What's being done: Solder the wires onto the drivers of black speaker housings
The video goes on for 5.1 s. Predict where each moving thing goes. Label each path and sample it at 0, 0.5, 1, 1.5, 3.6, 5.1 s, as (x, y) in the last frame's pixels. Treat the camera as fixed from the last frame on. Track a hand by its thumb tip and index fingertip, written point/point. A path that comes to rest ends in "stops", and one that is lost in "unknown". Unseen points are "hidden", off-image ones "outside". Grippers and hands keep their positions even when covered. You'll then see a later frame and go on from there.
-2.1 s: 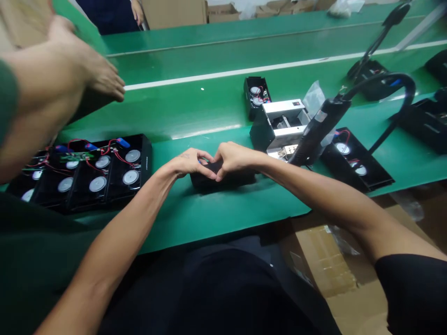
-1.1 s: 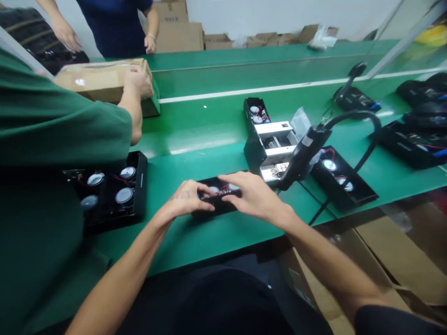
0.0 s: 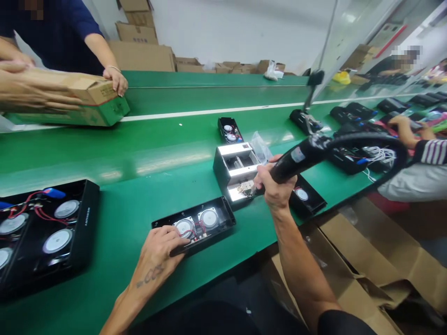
black electric screwdriver: (293, 162) (272, 204) (255, 211) hidden (180, 213) (251, 183)
left hand: (186, 246)/(190, 244) (183, 247)/(190, 244) (183, 247)/(190, 244) (184, 246)/(189, 244) (188, 240)/(188, 233) (190, 246)/(188, 247)
right hand: (257, 165)/(270, 162) (229, 211)/(239, 194) (215, 217)/(223, 205) unknown

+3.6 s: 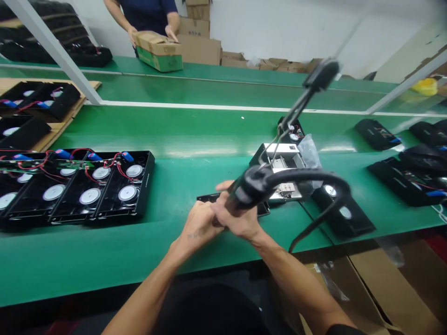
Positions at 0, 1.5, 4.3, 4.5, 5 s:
black electric screwdriver: (246, 191) (303, 182) stops
black speaker housing: (233, 206) (232, 209) (244, 133) stops
black speaker housing: (131, 186) (131, 186) (211, 206) (211, 209) (213, 206)
left hand: (223, 221)/(224, 215) (223, 227)/(222, 227) (231, 262)/(233, 242) (211, 251)/(217, 244) (194, 218)/(201, 196)
right hand: (217, 204)/(223, 189) (232, 223)/(224, 226) (202, 189)/(177, 185) (213, 185)/(193, 183) (217, 199)/(217, 200)

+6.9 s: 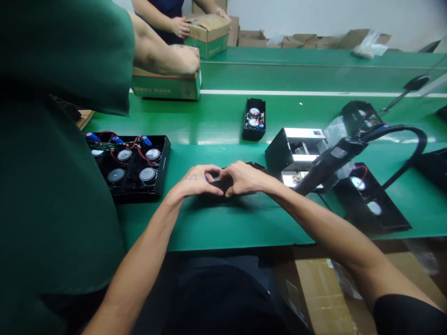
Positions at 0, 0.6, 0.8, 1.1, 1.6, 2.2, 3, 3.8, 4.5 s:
black electric screwdriver: (330, 165) (330, 165) (330, 165) (331, 183) (403, 156) (278, 167) hidden (394, 170) (334, 164)
black speaker housing: (230, 183) (238, 179) (236, 186) (243, 184) (249, 184) (228, 186) (232, 184) (238, 188) (236, 186)
left hand: (222, 195)/(222, 175) (222, 200)/(223, 186) (220, 206)/(224, 204) (222, 204)/(226, 204) (227, 205)/(227, 203) (226, 204)/(222, 209) (223, 202)/(220, 209) (239, 203)/(240, 200) (239, 203)/(237, 203)
right hand: (227, 196)/(219, 184) (230, 192)/(221, 181) (322, 174)/(343, 164) (300, 178)/(311, 172) (335, 152)/(354, 153) (229, 179)/(241, 163) unknown

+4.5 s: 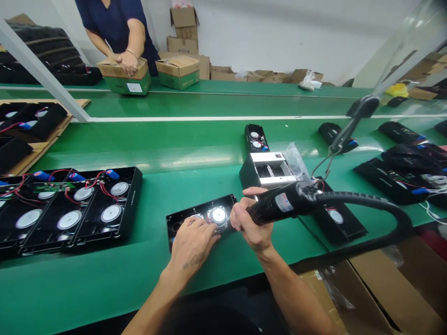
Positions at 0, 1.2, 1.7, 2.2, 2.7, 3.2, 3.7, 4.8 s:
black electric screwdriver: (278, 205) (293, 192) stops
black speaker housing: (204, 223) hidden (167, 144) stops
black speaker housing: (115, 206) (115, 206) (115, 206) (135, 202) (177, 231) (203, 238) (201, 238) (205, 226)
black speaker housing: (75, 210) (75, 210) (75, 210) (91, 221) (145, 190) (145, 190) (169, 187) (171, 187)
right hand: (235, 205)/(245, 193) (281, 222)/(306, 208) unknown

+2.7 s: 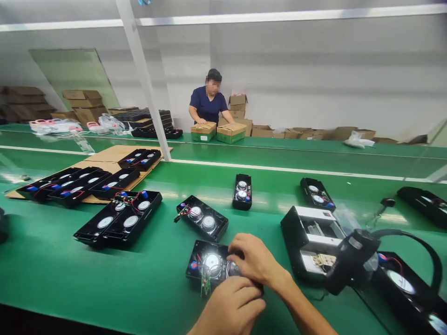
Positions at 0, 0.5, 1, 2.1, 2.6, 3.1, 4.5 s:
black electric screwdriver: (351, 261) (351, 261) (351, 261) (351, 261) (351, 261) (351, 261) (399, 262)
black speaker housing: (220, 266) (242, 285) (243, 282) (245, 272) (241, 265) (241, 266) (250, 286)
black speaker housing: (202, 218) (202, 218) (222, 221) stops
left hand: (257, 309)/(264, 309) (193, 235)/(199, 228) (232, 227)/(237, 227) (226, 298)/(235, 278) (229, 282)/(231, 262) (229, 282)/(231, 263) (237, 298)/(246, 301)
right hand: (229, 260)/(229, 257) (262, 312)/(250, 303) (240, 271)/(238, 270) (244, 295)/(234, 290) (236, 282)/(232, 266) (234, 282)/(232, 269) (344, 252)/(361, 246)

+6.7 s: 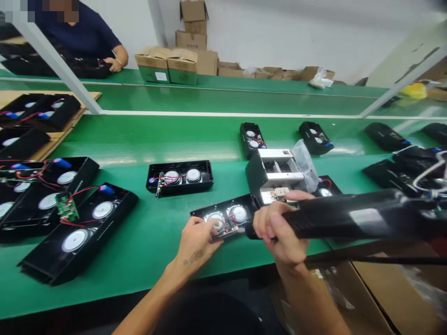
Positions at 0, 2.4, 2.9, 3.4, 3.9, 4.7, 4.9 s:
black electric screwdriver: (335, 219) (300, 188) stops
black speaker housing: (225, 220) (198, 131) stops
black speaker housing: (180, 177) (180, 177) (204, 208) (209, 217) (210, 215) (213, 216) (215, 215)
left hand: (218, 238)/(219, 230) (170, 141)/(171, 135) (182, 214)/(182, 201) (185, 215)/(187, 218) (197, 231)/(191, 212) (196, 234)/(208, 222) (197, 234)/(208, 224)
right hand: (273, 213)/(289, 196) (205, 202)/(197, 193) (216, 222)/(214, 222) (198, 215)/(196, 213) (222, 220)/(215, 225) (217, 235)/(212, 237) (217, 233)/(208, 237)

